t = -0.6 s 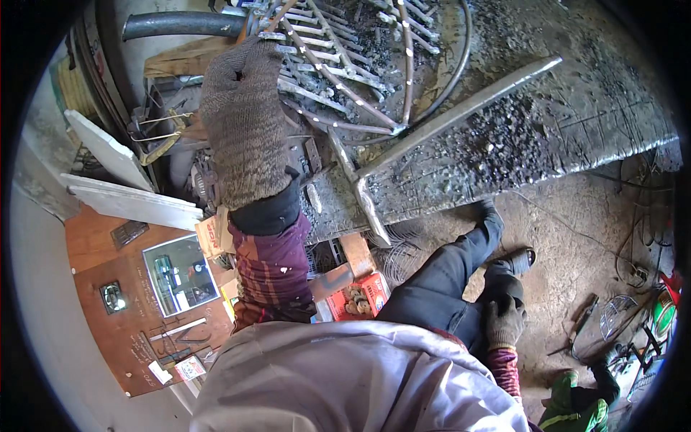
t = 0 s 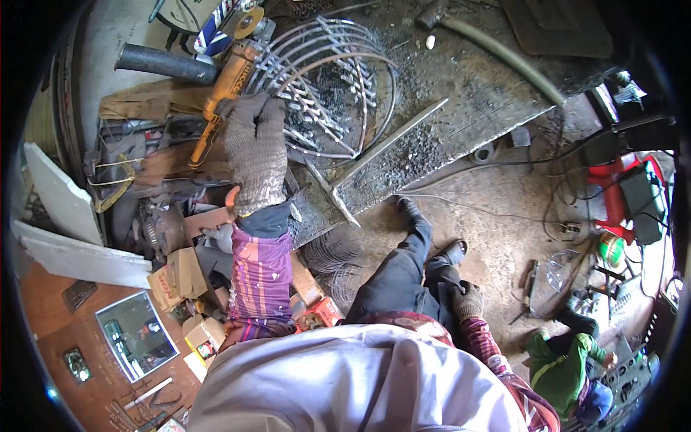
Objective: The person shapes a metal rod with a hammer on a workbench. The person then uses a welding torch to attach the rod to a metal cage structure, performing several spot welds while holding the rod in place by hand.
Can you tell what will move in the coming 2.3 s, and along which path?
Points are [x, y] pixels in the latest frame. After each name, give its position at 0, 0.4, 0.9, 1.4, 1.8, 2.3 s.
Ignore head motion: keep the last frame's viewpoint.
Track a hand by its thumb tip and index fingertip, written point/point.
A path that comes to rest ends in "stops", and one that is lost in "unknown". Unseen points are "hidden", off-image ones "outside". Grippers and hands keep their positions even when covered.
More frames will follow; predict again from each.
left hand: [276, 105]/[268, 95] [290, 109]/[281, 99] [286, 111]/[277, 98] [280, 109]/[268, 99] [283, 106]/[268, 97] [291, 102]/[280, 89]
right hand: [455, 287]/[462, 282] [474, 283]/[478, 284] [494, 252]/[496, 254] [533, 213]/[534, 213] [529, 207]/[530, 207] [513, 212]/[514, 208]

